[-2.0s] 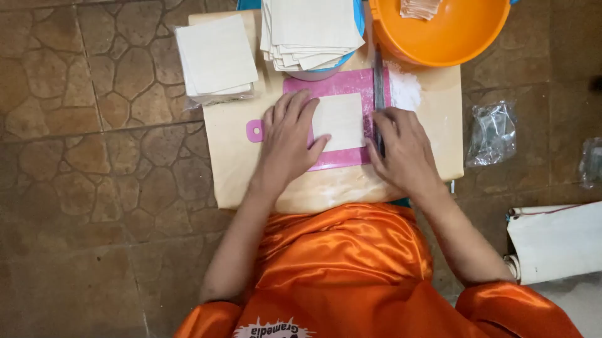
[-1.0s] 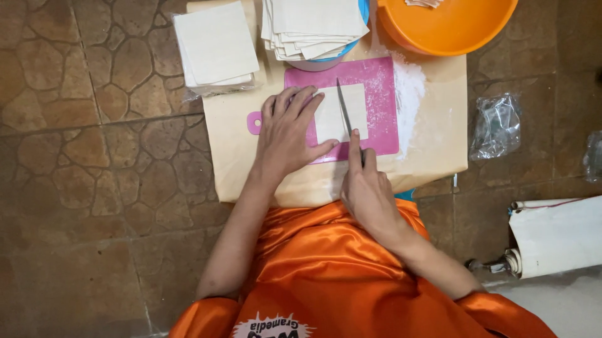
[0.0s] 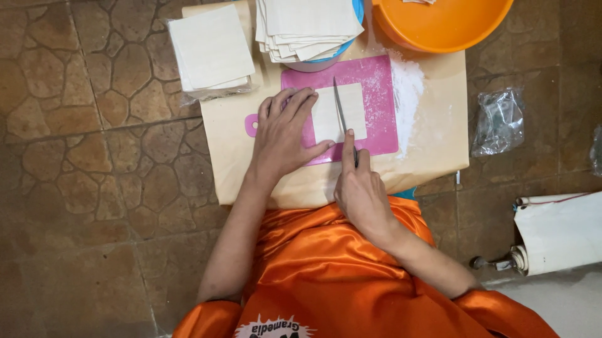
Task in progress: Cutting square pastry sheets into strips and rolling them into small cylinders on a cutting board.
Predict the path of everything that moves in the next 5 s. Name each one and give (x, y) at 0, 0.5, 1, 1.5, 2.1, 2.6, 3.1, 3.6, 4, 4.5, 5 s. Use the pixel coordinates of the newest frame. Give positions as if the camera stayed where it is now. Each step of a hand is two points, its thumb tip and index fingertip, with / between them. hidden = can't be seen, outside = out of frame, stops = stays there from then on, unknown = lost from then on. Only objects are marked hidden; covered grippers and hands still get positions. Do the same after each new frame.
kitchen knife with dark handle: (343, 122) (344, 122) (344, 122) (345, 122) (342, 120) (342, 126) (343, 129) (342, 130) (344, 144) (345, 148) (348, 158)
left hand: (330, 145)/(316, 96) (331, 145)/(311, 94) (331, 144)/(310, 95) (330, 146)/(310, 95) (329, 145)/(327, 102) (331, 143)/(332, 103) (331, 143)/(332, 103) (332, 141)/(332, 102) (331, 143)/(331, 99) (331, 143)/(343, 98) (332, 143)/(344, 98)
right hand: (348, 179)/(349, 132) (349, 179)/(349, 131) (348, 178)/(349, 131) (349, 177)/(350, 132) (348, 176)/(347, 129) (348, 182)/(348, 138) (346, 188)/(347, 140) (347, 189)/(347, 142) (347, 204)/(349, 155) (350, 204)/(351, 159) (355, 215)/(354, 170)

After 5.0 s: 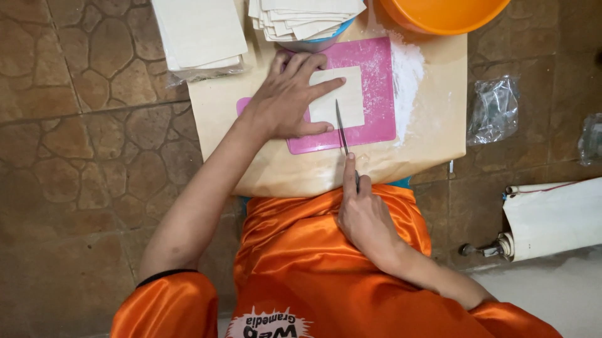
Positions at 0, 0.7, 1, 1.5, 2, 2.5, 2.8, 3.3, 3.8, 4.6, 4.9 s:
kitchen knife with dark handle: (345, 146) (348, 156) (346, 138) (349, 159) (380, 150) (370, 75) (379, 74) (389, 71) (400, 73) (378, 60) (378, 60)
square pastry sheet: (337, 98) (337, 97) (337, 97) (337, 98) (337, 98) (336, 98) (339, 100) (352, 98) (353, 95) (346, 106) (331, 94)
left hand: (330, 130)/(343, 81) (329, 128)/(343, 81) (329, 129)/(343, 81) (330, 130)/(343, 81) (329, 129)/(338, 70) (328, 129)/(317, 58) (309, 95)/(322, 90) (349, 80)/(350, 61) (350, 98)/(345, 54) (338, 93)/(342, 84) (314, 97)/(317, 92)
right hand: (352, 204)/(351, 158) (350, 216)/(354, 169) (349, 201)/(351, 153) (354, 219)/(357, 174) (398, 218)/(390, 149) (371, 137)/(377, 85) (375, 125)/(380, 83) (375, 115)/(377, 79) (374, 114)/(365, 89) (358, 112)/(367, 103) (352, 96)/(355, 97)

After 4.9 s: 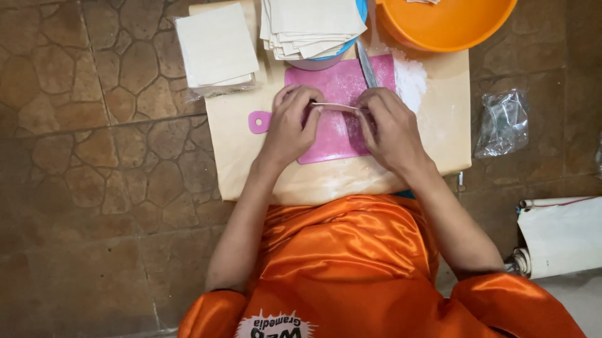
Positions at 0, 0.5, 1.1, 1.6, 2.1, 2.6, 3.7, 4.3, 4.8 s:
kitchen knife with dark handle: (371, 81) (371, 81) (371, 81) (371, 81) (371, 81) (371, 81) (362, 102) (338, 116) (337, 115)
square pastry sheet: (336, 107) (336, 105) (337, 100) (339, 99) (338, 97) (334, 98) (335, 97) (336, 96) (339, 95)
left hand: (320, 110)/(322, 105) (321, 109)/(324, 92) (312, 107)/(323, 90) (308, 101)/(321, 85) (328, 115)/(318, 82) (325, 117)/(318, 80) (318, 118)/(317, 91) (317, 118)/(317, 91) (325, 116)/(329, 98)
right hand: (355, 109)/(358, 110) (363, 105)/(358, 97) (364, 103)/(357, 99) (369, 98)/(364, 85) (357, 109)/(354, 80) (361, 104)/(350, 77) (378, 142)/(379, 105) (354, 166)/(350, 123) (353, 169)/(350, 125)

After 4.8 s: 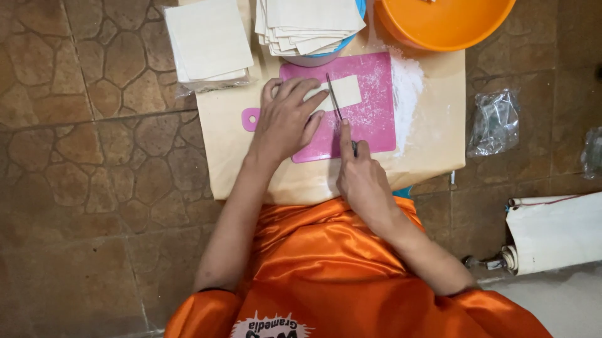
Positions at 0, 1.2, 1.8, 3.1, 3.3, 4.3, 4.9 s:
kitchen knife with dark handle: (339, 115) (336, 113) (338, 122) (343, 135) (374, 112) (380, 85) (390, 74)
square pastry sheet: (337, 93) (337, 93) (337, 92) (337, 94) (336, 94) (356, 87) (356, 84)
left hand: (322, 114)/(326, 96) (323, 112)/(328, 95) (323, 112)/(328, 94) (322, 111)/(325, 89) (319, 114)/(318, 78) (346, 87)/(349, 72) (354, 99)/(344, 73)
right hand: (350, 168)/(347, 123) (346, 166)/(342, 119) (345, 178)/(343, 131) (357, 192)/(351, 144) (376, 172)/(381, 125) (376, 124)/(385, 83) (371, 102)/(369, 84)

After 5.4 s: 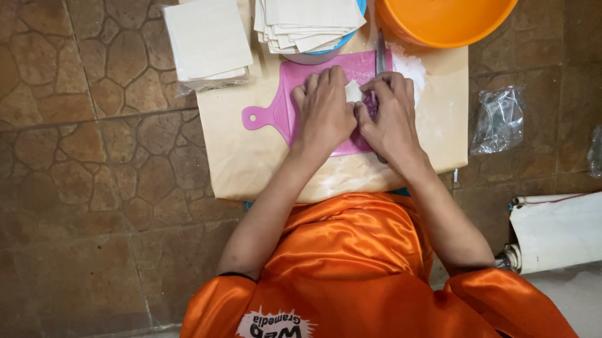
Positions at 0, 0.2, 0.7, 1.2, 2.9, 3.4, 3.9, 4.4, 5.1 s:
square pastry sheet: (353, 91) (356, 92) (341, 99) (343, 105) hidden hidden hidden outside hidden
square pastry sheet: (310, 12) (310, 12) (310, 12) (310, 12) (310, 12) (310, 12) (310, 12) (310, 12) outside
left hand: (351, 108)/(344, 87) (353, 103)/(354, 86) (333, 110)/(336, 80) (330, 113)/(345, 101) (325, 106)/(333, 100) (322, 101)/(329, 99) (318, 99)/(325, 96) (316, 100)/(326, 94) (262, 19)/outside
right hand: (360, 106)/(364, 90) (358, 104)/(359, 80) (351, 109)/(344, 96) (350, 113)/(344, 102) unknown

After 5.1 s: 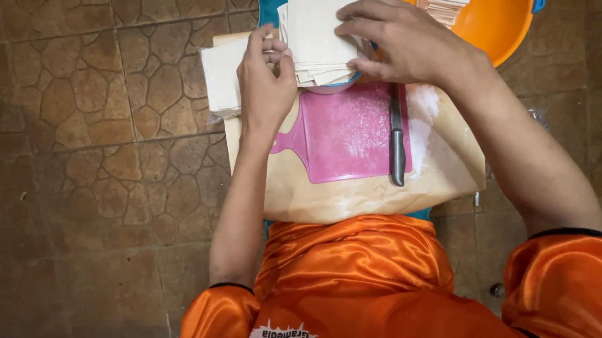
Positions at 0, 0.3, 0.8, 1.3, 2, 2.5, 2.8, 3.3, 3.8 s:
kitchen knife with dark handle: (397, 126) (397, 126) (397, 126) (397, 126) (389, 119) (373, 142) (363, 140) (362, 142) (358, 142)
square pastry sheet: (323, 29) (323, 30) (341, 57) (358, 121) (355, 126) stops
left hand: (282, 56)/(274, 27) (294, 45)/(267, 21) (334, 47)/(343, 33) (342, 129)/(350, 125) (341, 147)/(337, 109) (349, 152)/(346, 115) stops
right hand: (356, 64)/(339, 33) (357, 66)/(340, 34) (367, 58)/(364, 56) (371, 138)/(367, 134) (388, 149)/(398, 122) (383, 182)/(382, 144) (375, 185)/(371, 146) (372, 185)/(370, 146) (369, 186)/(368, 147)

